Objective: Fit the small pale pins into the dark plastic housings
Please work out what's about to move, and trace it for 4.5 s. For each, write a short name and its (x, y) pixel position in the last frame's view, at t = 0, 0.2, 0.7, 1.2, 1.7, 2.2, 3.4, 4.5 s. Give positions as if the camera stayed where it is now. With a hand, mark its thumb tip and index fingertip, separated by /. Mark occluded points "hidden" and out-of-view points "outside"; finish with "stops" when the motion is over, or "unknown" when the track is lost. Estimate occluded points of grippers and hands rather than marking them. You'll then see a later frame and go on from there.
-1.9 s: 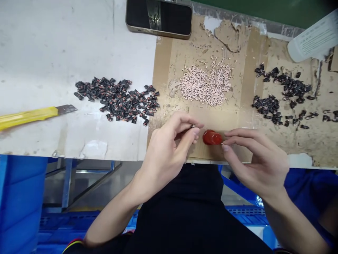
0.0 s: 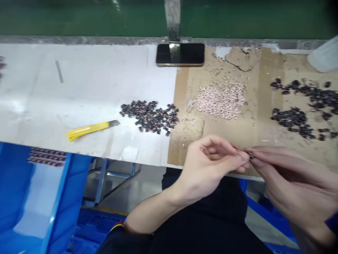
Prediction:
dark plastic housing: hidden hidden hidden hidden hidden hidden (221, 147) (239, 159)
small pale pin: hidden hidden hidden hidden hidden hidden (248, 151) (247, 160)
left hand: (269, 159)/(233, 155) (261, 164)/(237, 146) (167, 144)/(172, 141) (167, 144)/(169, 144) (191, 135)/(197, 131) (250, 141)/(260, 138) (226, 149)/(232, 145) (236, 160)/(239, 149)
right hand: (242, 162)/(250, 154) (244, 161)/(251, 155) (259, 118)/(256, 109) (225, 108)/(217, 110) (229, 105)/(225, 102) (251, 137)/(263, 123) (247, 154)/(248, 153) (245, 161)/(246, 160)

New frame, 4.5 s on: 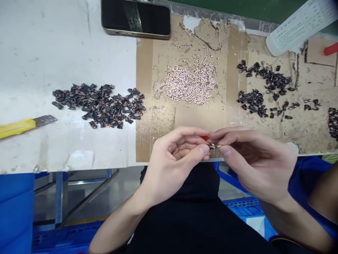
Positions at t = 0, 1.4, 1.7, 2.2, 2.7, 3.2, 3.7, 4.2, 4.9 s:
dark plastic housing: (212, 146) (244, 107) hidden hidden hidden hidden hidden hidden hidden
left hand: (209, 148)/(211, 136) (135, 127)/(134, 118) (131, 130)/(132, 131) (132, 139)/(138, 134) (131, 140)/(138, 133) (154, 129)/(160, 120) (215, 126)/(222, 125) (245, 160)/(224, 154) (178, 137)/(183, 133)
right hand: (218, 148)/(218, 147) (248, 116)/(250, 106) (218, 100)/(216, 91) (196, 90)/(189, 92) (180, 85)/(175, 88) (198, 83)/(200, 76) (220, 123)/(225, 112) (222, 148)/(225, 149) (212, 145)/(206, 142)

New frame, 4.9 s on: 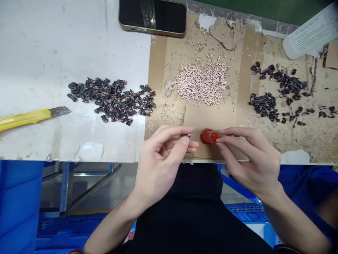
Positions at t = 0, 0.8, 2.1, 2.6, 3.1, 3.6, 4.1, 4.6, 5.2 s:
dark plastic housing: (189, 135) (226, 148) hidden (254, 100) hidden hidden hidden hidden hidden
small pale pin: (216, 143) (233, 148) hidden hidden hidden hidden hidden hidden hidden
dark plastic housing: hidden hidden hidden hidden hidden (175, 109) hidden hidden (202, 130)
left hand: (190, 136)/(195, 132) (231, 155)/(227, 144) (252, 157)/(226, 134) (137, 96)/(142, 96) (145, 100)/(145, 85) (185, 107)/(173, 111) (244, 125)/(252, 123) (228, 134)/(243, 135) (205, 134)/(205, 130)
right hand: (222, 146)/(216, 142) (233, 148)/(235, 145) (232, 153)/(241, 146) (254, 109)/(256, 96) (212, 94)/(204, 97) (220, 89)/(215, 87) (240, 120)/(242, 112) (234, 133)/(238, 129) (230, 143)/(232, 143)

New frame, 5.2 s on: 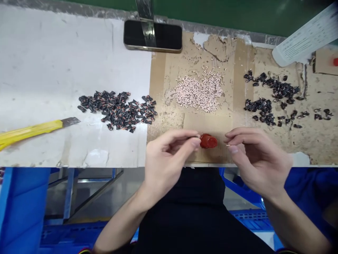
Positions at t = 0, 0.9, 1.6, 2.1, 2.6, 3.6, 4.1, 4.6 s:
dark plastic housing: (199, 136) (218, 149) (216, 148) (227, 147) (259, 114) hidden hidden hidden
small pale pin: (228, 145) (225, 149) (219, 149) hidden hidden hidden hidden hidden
small pale pin: hidden hidden hidden hidden hidden hidden (235, 117) (231, 128)
left hand: (202, 140)/(201, 136) (220, 150)/(216, 147) (217, 148)/(214, 147) (242, 155)/(223, 148) (155, 107)/(154, 102) (157, 108)/(155, 109) (227, 130)/(233, 126) (223, 131)/(233, 128)
right hand: (226, 147)/(227, 147) (225, 149)/(227, 152) (217, 152)/(219, 151) (221, 153)/(227, 142) (256, 122)/(266, 110) (210, 100)/(202, 101) (234, 114)/(232, 111) (232, 126)/(236, 120)

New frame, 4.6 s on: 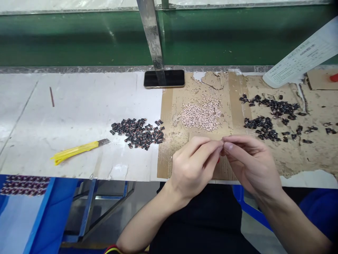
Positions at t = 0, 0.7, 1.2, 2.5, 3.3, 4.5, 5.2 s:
dark plastic housing: hidden hidden (191, 149) (218, 163) (248, 134) hidden hidden
small pale pin: (225, 145) (224, 156) (217, 162) (221, 163) hidden hidden hidden
left hand: (218, 148)/(224, 146) (215, 158)/(221, 159) (191, 153)/(191, 151) (216, 163)/(215, 163) (168, 134)/(167, 125) (164, 125)/(168, 129) (222, 148)/(226, 146)
right hand: (224, 144)/(227, 140) (228, 158)/(227, 157) (221, 166)/(216, 163) (218, 166)/(222, 156) (250, 136)/(251, 132) (212, 121)/(208, 121) (227, 141)/(233, 133)

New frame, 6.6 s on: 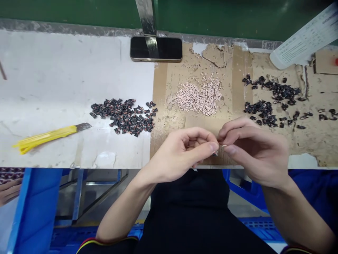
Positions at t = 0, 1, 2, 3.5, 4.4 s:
dark plastic housing: (216, 152) (193, 142) (217, 151) (264, 110) hidden
small pale pin: (223, 146) (216, 149) (220, 152) hidden hidden
left hand: (216, 145)/(214, 151) (193, 136)/(191, 138) (220, 144)/(216, 146) (147, 123)/(152, 122) (174, 122)/(165, 121)
right hand: (222, 147)/(224, 147) (219, 150)/(218, 149) (218, 153)/(221, 152) (263, 110)/(263, 105) (216, 102)/(216, 96)

